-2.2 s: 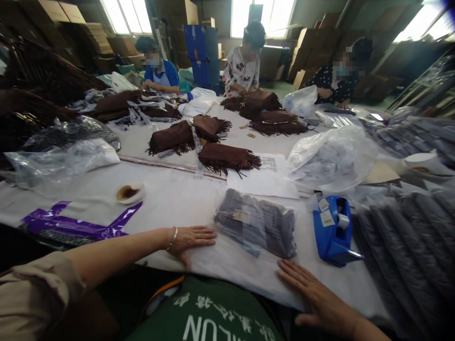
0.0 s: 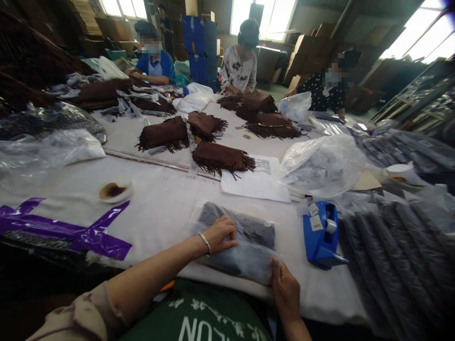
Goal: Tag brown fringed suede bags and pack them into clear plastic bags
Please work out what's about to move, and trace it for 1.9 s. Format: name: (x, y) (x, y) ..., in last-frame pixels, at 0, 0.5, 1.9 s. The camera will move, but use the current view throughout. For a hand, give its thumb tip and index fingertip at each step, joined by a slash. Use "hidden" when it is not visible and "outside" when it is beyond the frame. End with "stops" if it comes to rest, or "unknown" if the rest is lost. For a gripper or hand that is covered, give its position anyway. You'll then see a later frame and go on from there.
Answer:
left hand: (238, 246)/(232, 241) (237, 234)/(231, 234) (236, 233)/(231, 233)
right hand: (275, 262)/(271, 275) (279, 252)/(280, 265) (346, 277)/(368, 275)

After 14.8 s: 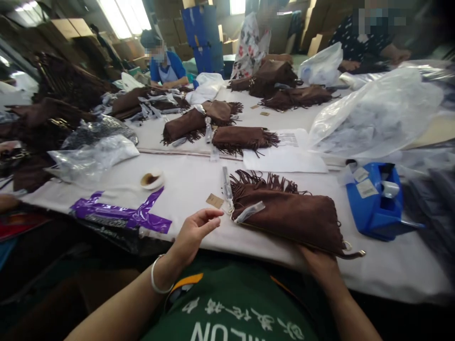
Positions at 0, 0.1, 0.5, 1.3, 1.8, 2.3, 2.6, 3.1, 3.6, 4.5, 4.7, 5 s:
brown fringed suede bag: (286, 217) (287, 216) (283, 208) (276, 209) stops
left hand: (219, 218)/(221, 212) (224, 216)/(225, 211) (251, 225)/(260, 214) (225, 181)/(217, 173) (209, 182)/(209, 183) (218, 192)/(217, 190) (215, 213)/(217, 204) (212, 212)/(211, 205) (238, 216)/(237, 213) (211, 178)/(214, 182) (191, 202)/(194, 201) (219, 232)/(215, 233)
right hand: (298, 243)/(302, 225) (295, 244)/(303, 225) (302, 222)/(306, 213) (249, 238)/(239, 225) (252, 237)/(241, 226) (252, 238)/(241, 227) (251, 237)/(241, 227) (252, 238)/(242, 227) (251, 238)/(242, 229) (252, 239)/(242, 230) (250, 238)/(243, 228) (244, 249)/(244, 233)

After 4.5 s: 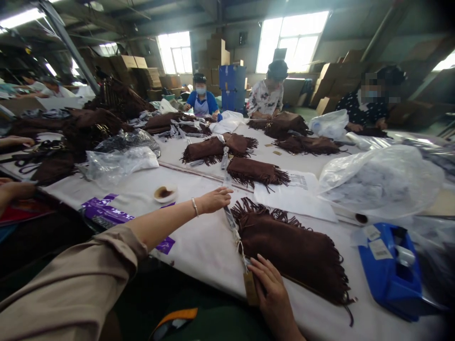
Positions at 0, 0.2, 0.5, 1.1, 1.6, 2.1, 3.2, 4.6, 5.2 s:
left hand: (224, 204)/(227, 208) (202, 225)/(205, 224) (226, 265)/(219, 264) (249, 273)/(234, 278) (256, 258)/(244, 273) (238, 241)/(241, 253) (245, 222)/(251, 220) (263, 235)/(261, 220) (288, 269)/(295, 253)
right hand: (258, 281)/(248, 267) (256, 280)/(250, 265) (248, 291)/(251, 271) (264, 238)/(263, 236) (263, 280)/(250, 246) (270, 259)/(257, 240) (274, 278)/(254, 250) (268, 280)/(252, 255) (289, 291)/(287, 265)

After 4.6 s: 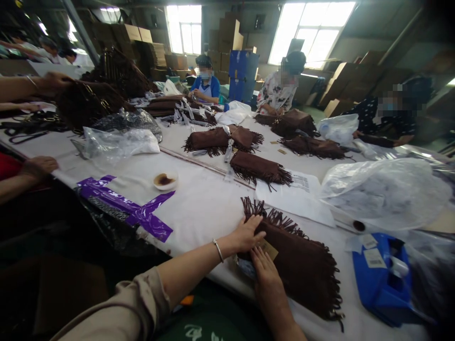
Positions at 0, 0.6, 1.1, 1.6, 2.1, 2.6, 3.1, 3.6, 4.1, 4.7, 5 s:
brown fringed suede bag: (291, 262) (294, 257) (292, 258) (293, 261) (284, 252) (279, 257) (282, 255) (283, 251) (284, 252) (284, 250) (279, 259)
left hand: (265, 235)/(263, 220) (286, 271)/(294, 255) (308, 293)/(335, 293) (297, 292)/(328, 297) (306, 300)/(327, 306) (237, 216)/(237, 212) (253, 202)/(251, 212) (272, 205)/(271, 214) (287, 230)/(297, 231) (292, 237)/(295, 243) (313, 264)/(306, 249)
right hand: (265, 279)/(251, 253) (285, 292)/(286, 267) (359, 340)/(322, 315) (381, 292)/(334, 259) (303, 258)/(302, 242) (391, 293)/(372, 275) (311, 232)/(299, 236) (311, 229)/(299, 229) (306, 249)/(294, 238) (305, 291)/(301, 271) (343, 258)/(338, 246)

